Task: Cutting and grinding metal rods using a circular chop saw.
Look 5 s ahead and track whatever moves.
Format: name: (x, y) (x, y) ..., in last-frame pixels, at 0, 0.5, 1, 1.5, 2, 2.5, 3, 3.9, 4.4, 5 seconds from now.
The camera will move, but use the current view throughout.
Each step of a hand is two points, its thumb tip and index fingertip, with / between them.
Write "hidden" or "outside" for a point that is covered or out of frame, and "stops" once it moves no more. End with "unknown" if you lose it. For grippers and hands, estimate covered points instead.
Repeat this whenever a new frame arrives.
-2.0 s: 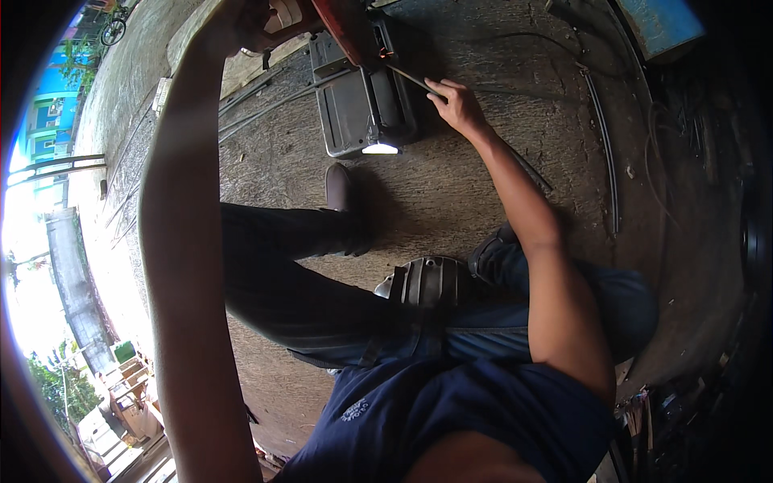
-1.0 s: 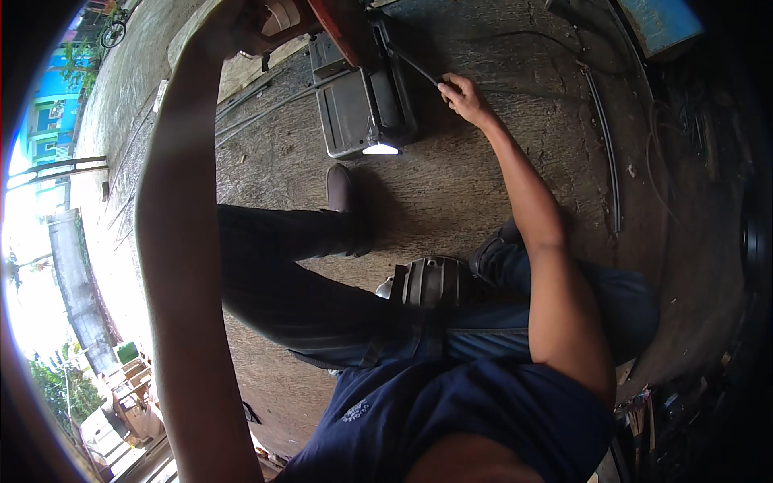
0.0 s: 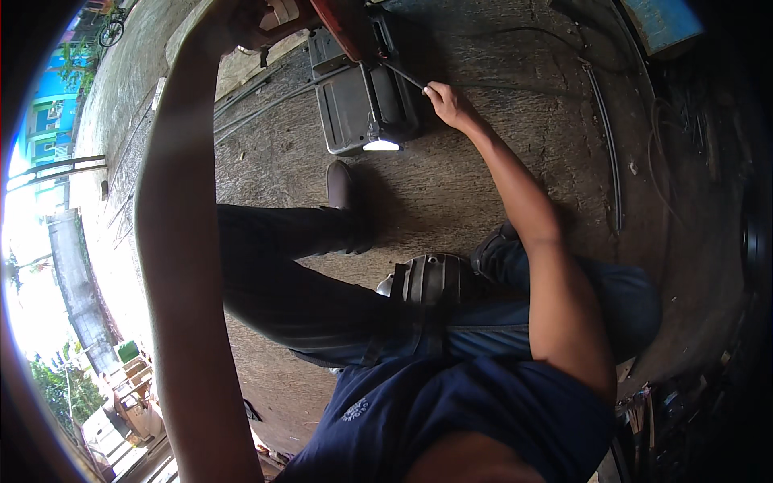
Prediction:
short metal rod: (476, 127) (473, 126) (470, 131) (471, 133) (472, 135) (468, 139) (493, 71) (484, 44) (499, 55) (579, 67)
red circular chop saw: (344, 34) (340, 34) (336, 34) (341, 34) (344, 36) (345, 35) (339, 36) (341, 34) (339, 30) (336, 12)
right hand: (425, 88)/(428, 92) (422, 91)/(426, 84) (416, 95)/(421, 85) (417, 97)/(423, 87) (420, 100)/(425, 92) (419, 103)/(420, 90) (434, 63)/(440, 55) (424, 46)/(426, 36) (447, 61)/(453, 49) (538, 32)/(540, 45)

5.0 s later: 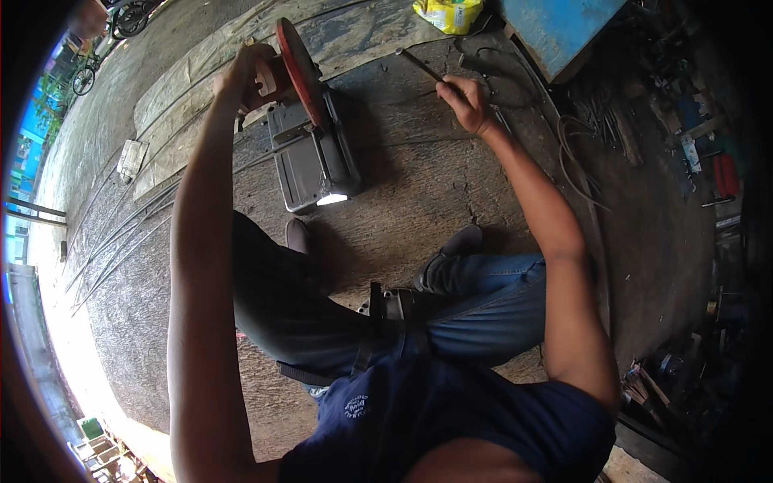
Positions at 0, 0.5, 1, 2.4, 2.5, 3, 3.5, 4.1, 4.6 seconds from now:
short metal rod: (469, 103) (558, 67) (490, 98) (398, 48) (395, 53) (406, 63) (376, 60) (378, 68) (406, 73)
left hand: (255, 46)/(261, 59) (292, 68)/(287, 58) (420, 96)/(442, 101) (239, 71)/(250, 56) (225, 88)/(235, 75) (239, 103)/(249, 106) (227, 97)/(244, 89) (279, 84)/(303, 90) (315, 89)/(335, 85)
right hand: (437, 87)/(442, 96) (634, 50)/(615, 52) (600, 108)/(584, 105) (502, 46)/(479, 50) (481, 47)/(457, 54) (427, 51)/(427, 80) (462, 45)/(447, 52) (473, 64)/(469, 65) (471, 65)/(463, 69)

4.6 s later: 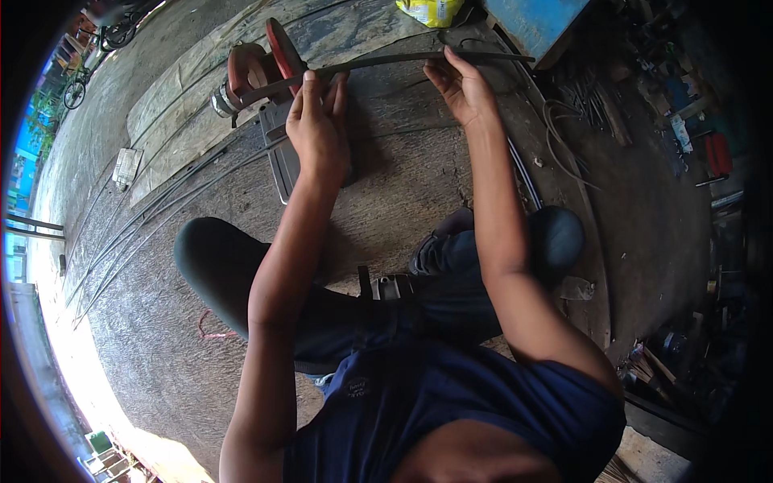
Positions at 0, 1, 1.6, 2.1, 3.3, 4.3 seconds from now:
short metal rod: (386, 59) (415, 72) (393, 58) hidden (514, 140) (513, 150)
left hand: (304, 77)/(322, 74) (352, 75)/(356, 77) (283, 77)/(291, 70) (354, 63)/(365, 59) (402, 144)/(404, 145) (402, 199)/(403, 177)
right hand: (447, 49)/(440, 54) (463, 69)/(460, 72) (442, 54)/(431, 61) outside (518, 144)/(517, 142) (515, 155)/(516, 154)

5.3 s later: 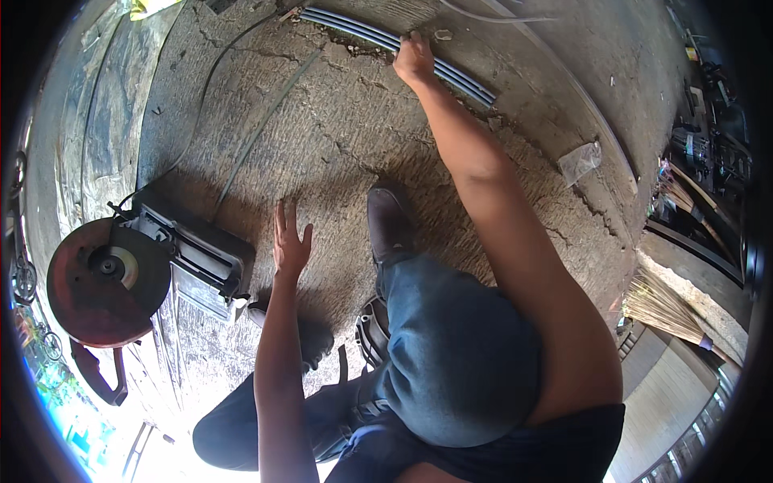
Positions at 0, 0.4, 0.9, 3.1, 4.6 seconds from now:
short metal rod: (408, 45) (404, 46) (405, 40) (284, 111) (284, 111)
red circular chop saw: (112, 280) (112, 280) (112, 280) (112, 280) (118, 314)
left hand: (309, 227)/(291, 202) (308, 228)/(291, 203) (307, 231)/(288, 211) (80, 386)/(67, 385) (66, 346)/(79, 349)
right hand: (400, 54)/(403, 42) (399, 54)/(398, 45) (390, 57)/(394, 48) (239, 292)/(246, 278) (242, 283)/(246, 283)

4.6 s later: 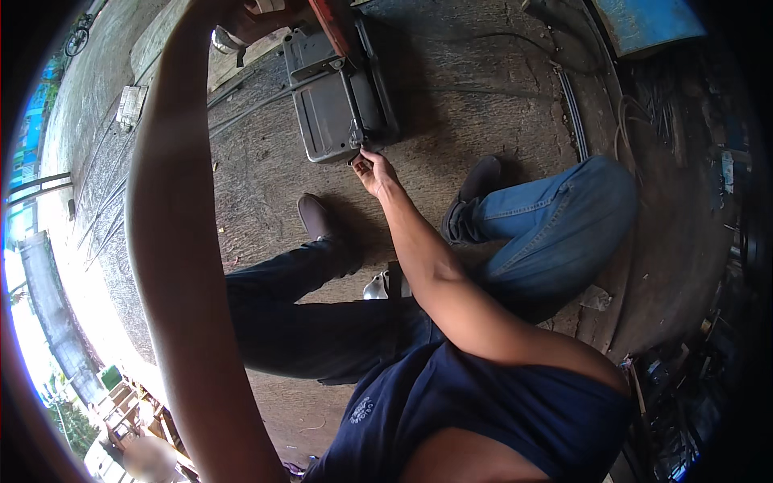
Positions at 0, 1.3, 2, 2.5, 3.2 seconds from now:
red circular chop saw: (332, 27) (324, 14) (318, 18) stops
left hand: outside outside (252, 139)/(243, 122) (259, 144)/(246, 124) (278, 129)/(264, 112)
right hand: (364, 146)/(366, 149) (404, 147)/(389, 155) (416, 145)/(402, 149) (323, 187)/(325, 198) (361, 153)/(362, 158)

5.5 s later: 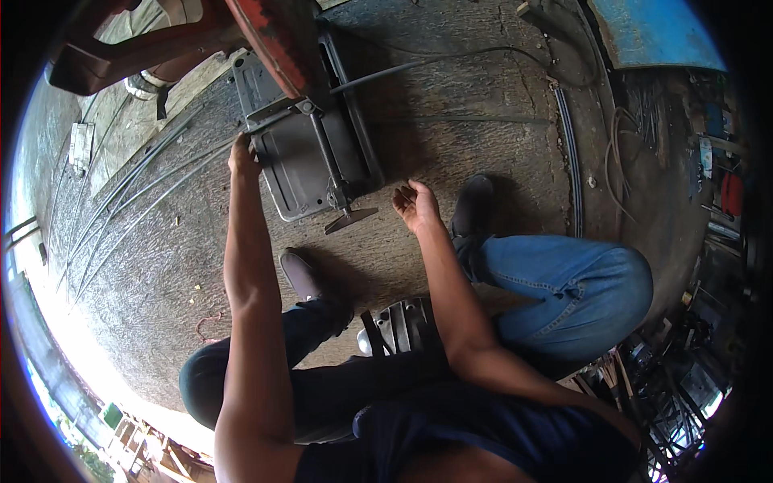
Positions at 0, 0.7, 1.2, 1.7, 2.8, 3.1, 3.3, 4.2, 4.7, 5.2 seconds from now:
long metal rod: (239, 136) (240, 135) (242, 131) (254, 129) (289, 109) stops
short greenish metal rod: (461, 120) (461, 120) (461, 120) (461, 120) (461, 120) (459, 93) (456, 81) (424, 68) (419, 66) (430, 65)
left hand: (238, 135)/(239, 133) (240, 132)/(242, 138) (198, 155)/(205, 150) (224, 143)/(231, 142) (252, 151)/(243, 151) (258, 150)/(242, 152) stops
right hand: (411, 179)/(405, 184) (427, 169)/(421, 170) (366, 81)/(364, 84) (406, 63)/(405, 69) (479, 111)/(484, 119) (486, 85)/(486, 90) (493, 75)/(492, 79) (450, 56)/(448, 59) (444, 53)/(441, 57) (463, 53)/(459, 57)

